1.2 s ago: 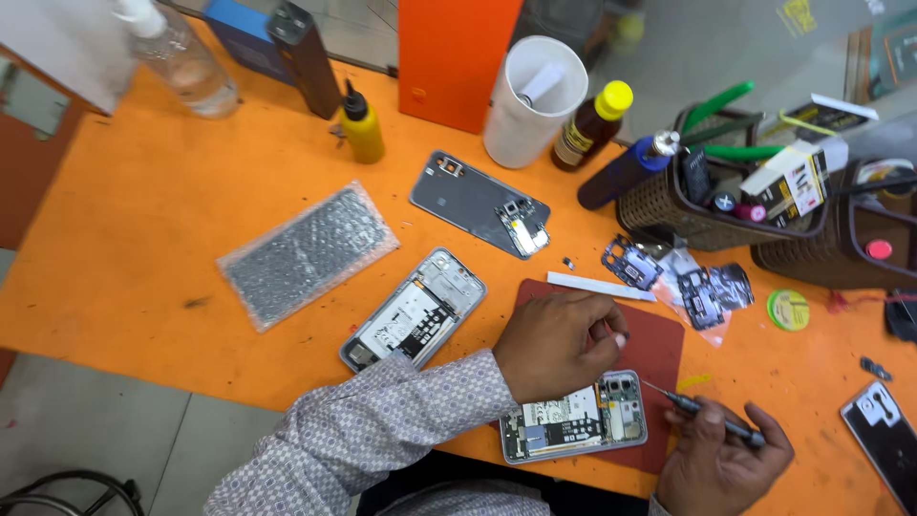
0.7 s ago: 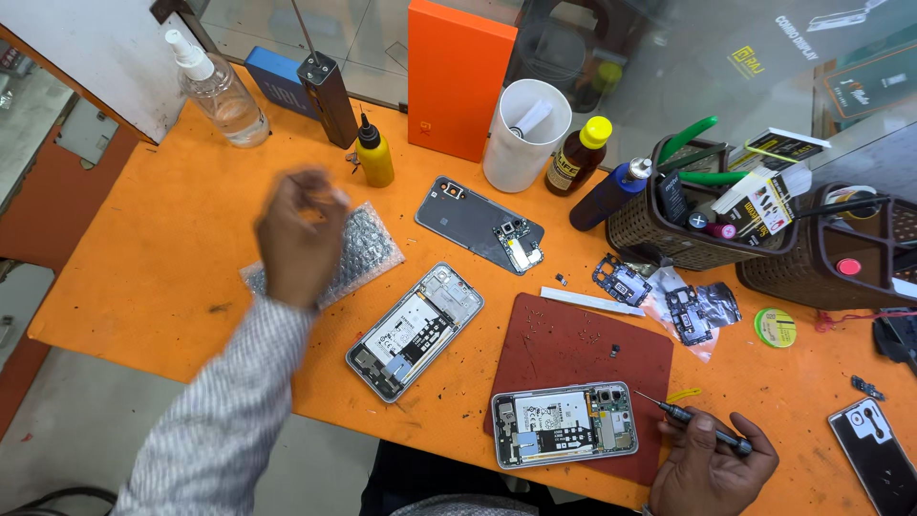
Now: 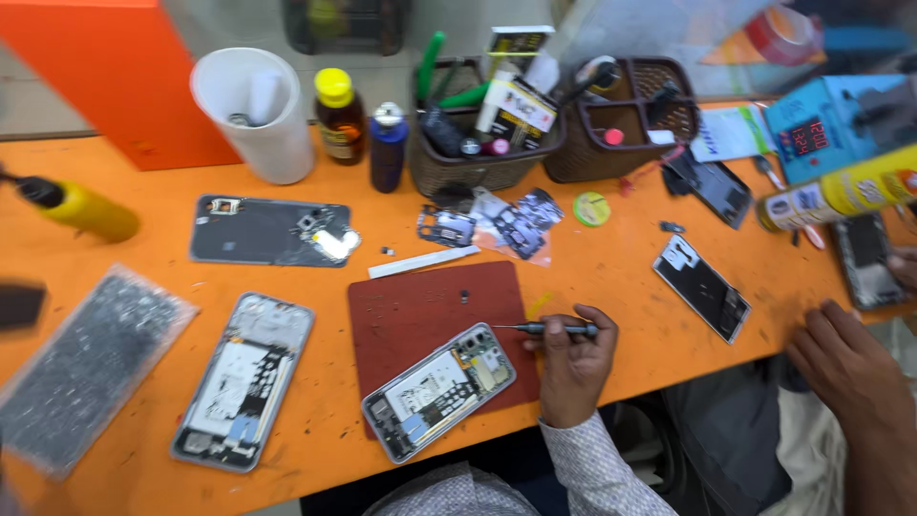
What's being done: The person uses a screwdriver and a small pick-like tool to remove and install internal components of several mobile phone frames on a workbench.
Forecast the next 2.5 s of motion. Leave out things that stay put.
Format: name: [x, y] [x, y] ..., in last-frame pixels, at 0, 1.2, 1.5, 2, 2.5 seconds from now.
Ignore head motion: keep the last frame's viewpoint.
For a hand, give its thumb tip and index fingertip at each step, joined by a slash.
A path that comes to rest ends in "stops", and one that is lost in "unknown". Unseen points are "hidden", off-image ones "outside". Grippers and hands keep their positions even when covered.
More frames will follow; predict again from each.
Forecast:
precision screwdriver: [552, 328] [599, 367] [554, 346] stops
black rectangular device with thin metal rod: [17, 305] [615, 291] [681, 317] hidden hidden
left hand: [90, 287]/[28, 263] [539, 294]/[520, 271] [484, 442]/[485, 385] [461, 419]/[480, 369] [458, 421]/[481, 369]
right hand: [556, 324]/[577, 309] [606, 363]/[633, 345] [555, 338]/[576, 322] stops

